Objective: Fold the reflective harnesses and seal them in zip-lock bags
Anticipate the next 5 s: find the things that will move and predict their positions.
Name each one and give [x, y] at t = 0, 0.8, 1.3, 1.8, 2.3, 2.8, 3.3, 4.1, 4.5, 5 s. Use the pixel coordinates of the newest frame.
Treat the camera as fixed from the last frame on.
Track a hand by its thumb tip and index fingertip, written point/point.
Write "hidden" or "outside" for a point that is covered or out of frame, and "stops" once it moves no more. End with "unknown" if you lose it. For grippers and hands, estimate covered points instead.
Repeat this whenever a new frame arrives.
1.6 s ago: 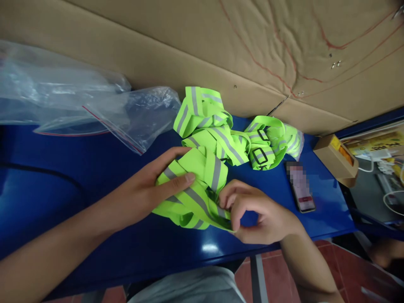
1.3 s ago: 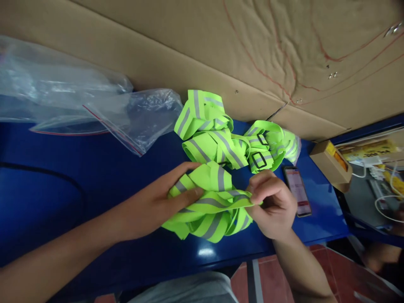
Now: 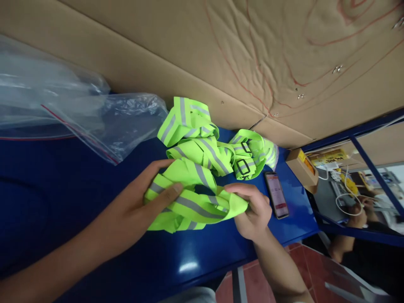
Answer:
neon green reflective harness: [189, 196] [180, 187] [176, 202] [191, 221] [197, 228] [202, 208] [211, 188] [200, 197] [195, 213] [201, 203]
clear zip-lock bag: [117, 125] [117, 125] [117, 125] [117, 125] [117, 125] [117, 125] [117, 125] [111, 186] [121, 199] [147, 186]
left hand: [186, 186]/[180, 167] [174, 167]/[173, 152] [177, 178]/[182, 157] [188, 190]/[196, 172] [192, 197]/[192, 168] [214, 227]/[208, 199] [190, 216]/[196, 164] [170, 188]/[155, 182] [166, 229]/[181, 185] [184, 214]/[201, 175]
right hand: [229, 200]/[225, 194] [226, 213]/[225, 204] [221, 236]/[197, 183] [209, 229]/[180, 215] [212, 259]/[197, 193] [198, 207]/[208, 194] [207, 204]/[206, 184] [196, 204]/[194, 189] [194, 229]/[190, 201] [198, 205]/[204, 183]

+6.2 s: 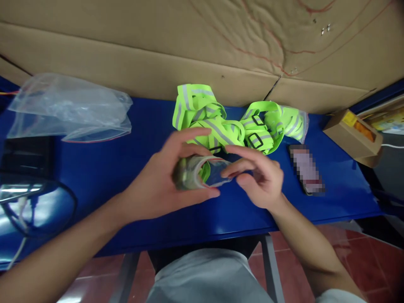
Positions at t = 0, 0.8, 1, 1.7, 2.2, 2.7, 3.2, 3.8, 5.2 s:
neon green reflective harness: [193, 173] [198, 204] [192, 200] [189, 205] [189, 206] [190, 209] [191, 213] [188, 222] [191, 224]
clear zip-lock bag: [199, 172] [196, 192] [192, 190] [188, 194] [187, 196] [189, 198] [189, 202] [188, 212] [189, 214]
left hand: [221, 184]/[217, 139] [197, 163]/[197, 152] unknown
right hand: [229, 182]/[219, 148] [213, 186]/[217, 175] [221, 175]/[222, 170] [221, 169]/[230, 170] [219, 174]/[227, 174] [220, 178]/[225, 179] [217, 181]/[224, 182] [213, 187]/[220, 187] [209, 195]/[214, 193]

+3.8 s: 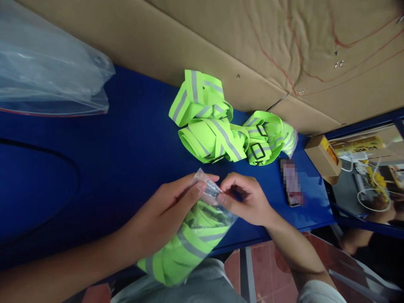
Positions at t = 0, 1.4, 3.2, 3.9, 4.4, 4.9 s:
neon green reflective harness: [186, 244] [190, 248] [104, 76] stops
clear zip-lock bag: [191, 233] [194, 239] [110, 67] stops
neon green reflective harness: [199, 97] [199, 97] [205, 102] [210, 101] [157, 49] [150, 114]
left hand: [208, 178]/[215, 177] [213, 198]/[210, 207] [201, 119]/[188, 94] [216, 106]/[198, 76] [152, 44]/outside [148, 108]/[137, 92]
right hand: [217, 200]/[223, 198] [211, 208]/[219, 207] unknown

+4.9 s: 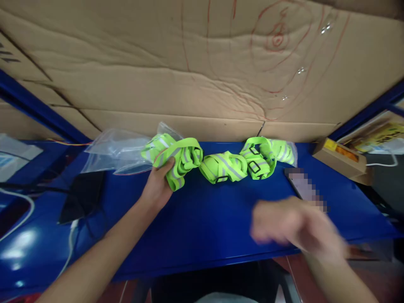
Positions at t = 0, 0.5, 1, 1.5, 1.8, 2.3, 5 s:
neon green reflective harness: [179, 160] [183, 175] [201, 187] [210, 188] [216, 180] [216, 171] [211, 183]
left hand: [178, 157]/[173, 151] [183, 171]/[187, 171] [198, 180]/[203, 173] [205, 191]/[208, 174] [203, 195]/[204, 178] [199, 186]/[213, 181] unknown

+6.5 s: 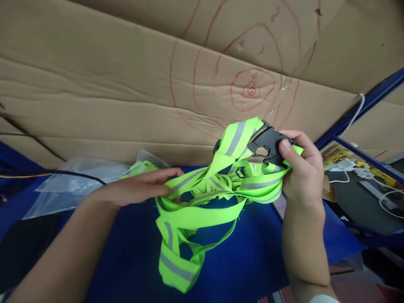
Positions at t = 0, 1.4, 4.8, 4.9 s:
neon green reflective harness: [218, 194] [192, 234] [187, 175] [188, 184]
left hand: [175, 195]/[186, 187] [197, 190]/[197, 185] unknown
right hand: [274, 142]/[271, 138] [204, 183]/[204, 181] [292, 207]/[296, 201] [277, 194]/[283, 187]

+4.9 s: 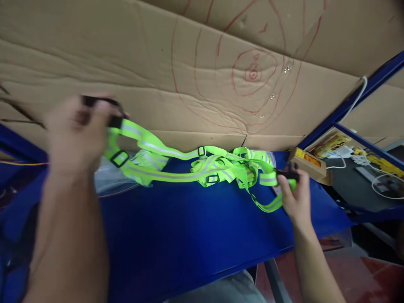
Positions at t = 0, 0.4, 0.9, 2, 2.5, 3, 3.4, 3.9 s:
neon green reflective harness: [193, 166] [205, 172] [210, 175] [207, 150] [201, 146] [211, 146] [210, 145] [207, 146]
left hand: [139, 115]/[143, 111] [207, 183]/[205, 180] [212, 200]/[219, 183] [194, 140]/[188, 116] unknown
right hand: [275, 175]/[281, 170] [223, 175]/[219, 172] [222, 179]/[217, 178] [213, 166]/[217, 125] [212, 160]/[216, 130] [214, 149]/[219, 119] [221, 137]/[222, 120] [221, 147]/[217, 153]

